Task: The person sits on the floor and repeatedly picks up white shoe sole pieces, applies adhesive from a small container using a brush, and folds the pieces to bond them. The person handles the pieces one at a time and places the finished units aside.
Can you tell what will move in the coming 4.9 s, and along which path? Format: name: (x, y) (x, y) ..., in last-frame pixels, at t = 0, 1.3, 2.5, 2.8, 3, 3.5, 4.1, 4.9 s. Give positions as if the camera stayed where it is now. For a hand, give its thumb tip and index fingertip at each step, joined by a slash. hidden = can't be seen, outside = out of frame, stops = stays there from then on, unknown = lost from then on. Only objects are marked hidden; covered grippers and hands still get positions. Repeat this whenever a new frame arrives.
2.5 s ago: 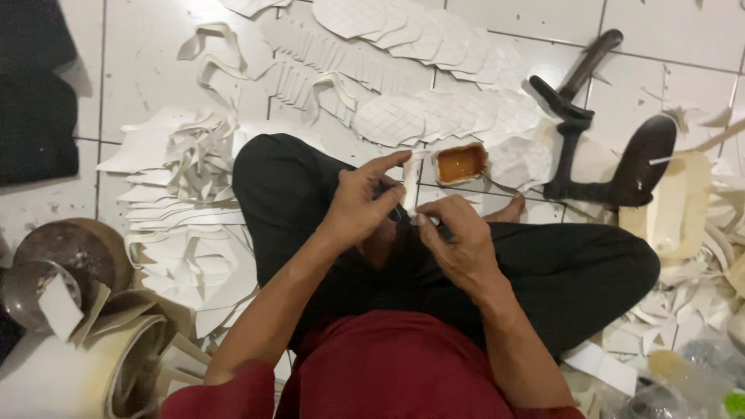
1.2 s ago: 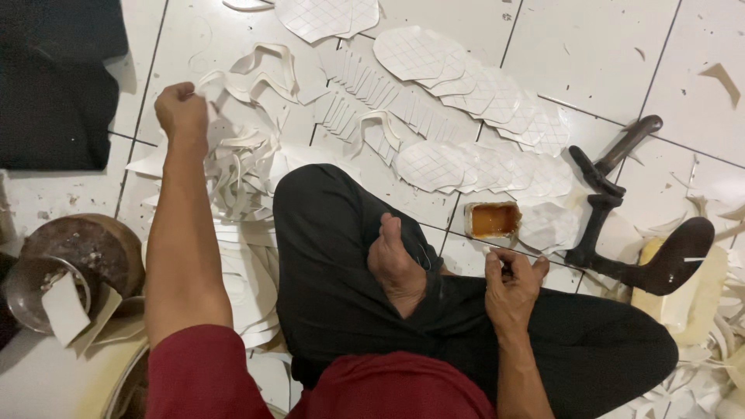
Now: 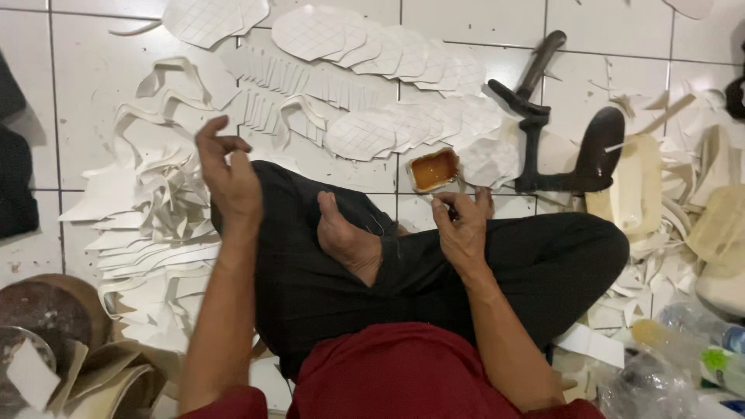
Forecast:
white curved shoe strip: hidden hidden hidden hidden hidden (159, 195) (155, 212) (293, 250)
small glue brush: (438, 201) (439, 214) (429, 209) (429, 209) (432, 195) (450, 169) (434, 174) (447, 184)
left hand: (239, 158)/(223, 120) (314, 142)/(318, 150) (278, 151)/(268, 135) (148, 156)/(136, 149) (155, 191)/(144, 179) (159, 203)/(149, 207) (153, 222)/(139, 220) (272, 260)/(278, 249)
right hand: (435, 202)/(438, 196) (433, 213)/(432, 207) (435, 209)/(436, 206) (437, 209)/(450, 198) (437, 198)/(438, 195) (453, 170)/(452, 171) (443, 175)/(429, 173) (450, 188)/(451, 188)

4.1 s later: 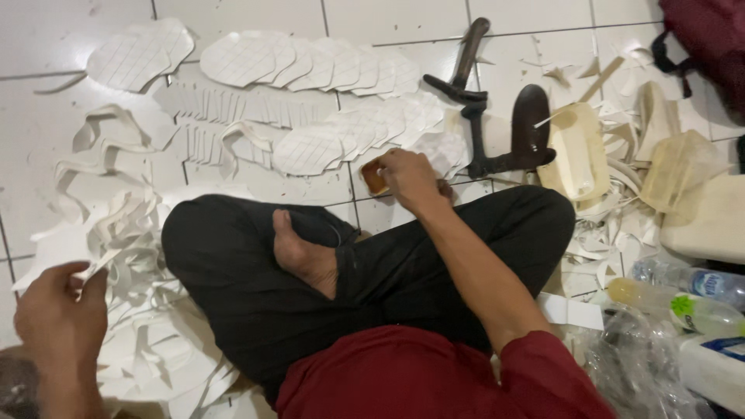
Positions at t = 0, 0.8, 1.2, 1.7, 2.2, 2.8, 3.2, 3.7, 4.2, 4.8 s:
white curved shoe strip: (102, 258) (246, 270) (239, 289) (239, 286) (318, 266) (366, 216) stops
small glue brush: (382, 170) (396, 177) (384, 190) (414, 164) (419, 164) (400, 196) (383, 207) (381, 210) (382, 221) (371, 220)
left hand: (101, 269)/(88, 269) (226, 284)/(230, 272) (214, 282)/(202, 288) (200, 273)/(194, 275) (301, 243)/(287, 222) (359, 223)/(353, 196) (365, 225)/(357, 194) (369, 234)/(365, 199) (368, 234)/(365, 195) (366, 224)/(367, 200)
right hand: (389, 169)/(378, 169) (399, 181)/(401, 181) (383, 191)/(385, 192) (415, 163)/(418, 156) (423, 164)/(421, 162) (410, 199)/(412, 187) (385, 208)/(385, 199) (381, 213)/(379, 207) (380, 226)/(381, 220) (377, 221)/(374, 213)

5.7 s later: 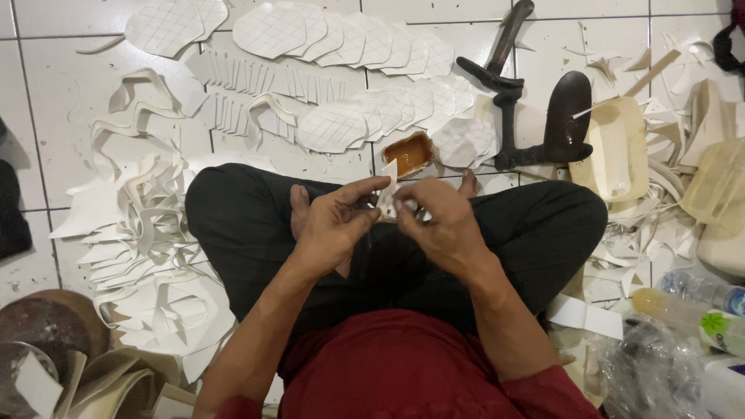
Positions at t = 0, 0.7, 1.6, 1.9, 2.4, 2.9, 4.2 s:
white curved shoe strip: (387, 196) (376, 194) (351, 207) (355, 207) (366, 198) (369, 200) (373, 202)
small glue brush: (398, 204) (391, 221) (420, 150) (423, 165) (405, 181) (375, 202) (382, 201)
left hand: (383, 213)/(387, 180) (369, 212)/(379, 172) (346, 216)/(348, 193) (357, 212)/(355, 186) (366, 223)/(362, 183) (367, 225)/(367, 184) (367, 231)/(371, 188)
right hand: (396, 205)/(394, 200) (398, 226)/(394, 217) (419, 153)/(426, 152) (416, 167)/(426, 168) (413, 185)/(413, 178) (372, 200)/(371, 194) (381, 204)/(377, 198)

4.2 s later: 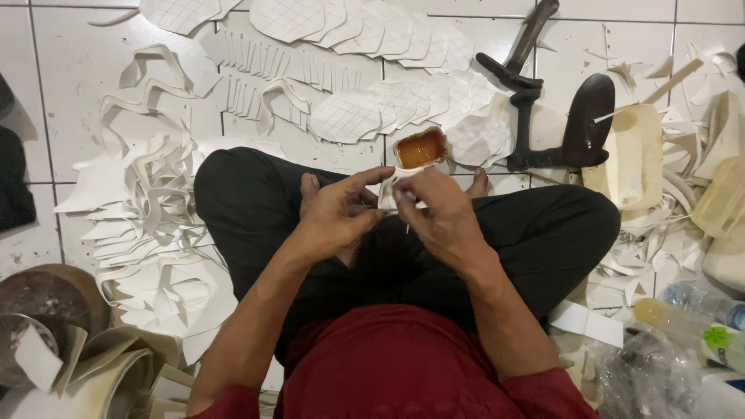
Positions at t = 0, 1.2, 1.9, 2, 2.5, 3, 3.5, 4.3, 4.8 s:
white curved shoe strip: (387, 193) (355, 200) (359, 188) (362, 187) (373, 185) (374, 191) (377, 189) (378, 188) (370, 183)
small glue brush: (398, 192) (422, 145) (430, 166) (427, 160) (382, 179) (383, 203) (384, 196) (386, 181) (384, 207)
left hand: (379, 221)/(385, 178) (352, 209)/(356, 185) (359, 197)/(357, 172) (364, 199)/(362, 169) (374, 202)/(374, 166) (369, 207)/(375, 176) (375, 199)/(379, 157) (375, 200)/(384, 164) (363, 191)/(368, 156)
right hand: (397, 195)/(394, 189) (418, 144)/(422, 143) (429, 178)/(432, 171) (434, 160)/(431, 155) (387, 179)/(385, 172) (382, 206)/(381, 201) (388, 196)/(384, 192) (390, 187)/(390, 183) (381, 206)/(381, 203)

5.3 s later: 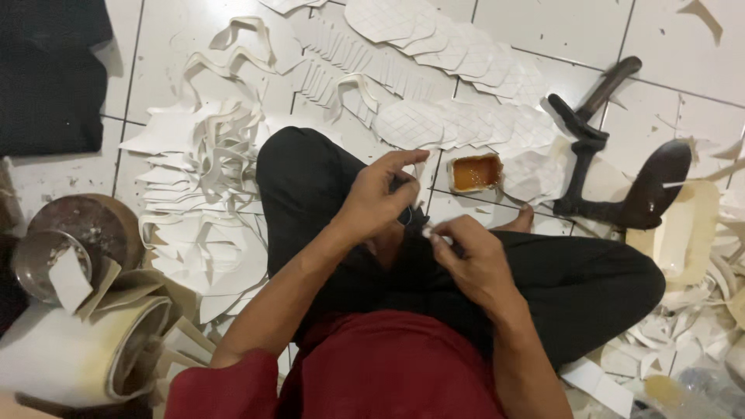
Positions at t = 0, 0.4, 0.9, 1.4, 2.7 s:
white curved shoe strip: (416, 177) (339, 125) (267, 79) (270, 69) (270, 69)
small glue brush: (428, 233) (494, 210) (490, 202) (491, 200) (497, 194)
left hand: (415, 188)/(427, 159) (337, 147)/(339, 112) (266, 92)/(255, 56) (253, 94)/(245, 71) (316, 100)/(298, 88)
right hand: (432, 238)/(433, 233) (492, 214)/(494, 210) (491, 202)/(491, 204) (488, 198)/(488, 201) (491, 195)/(494, 193)

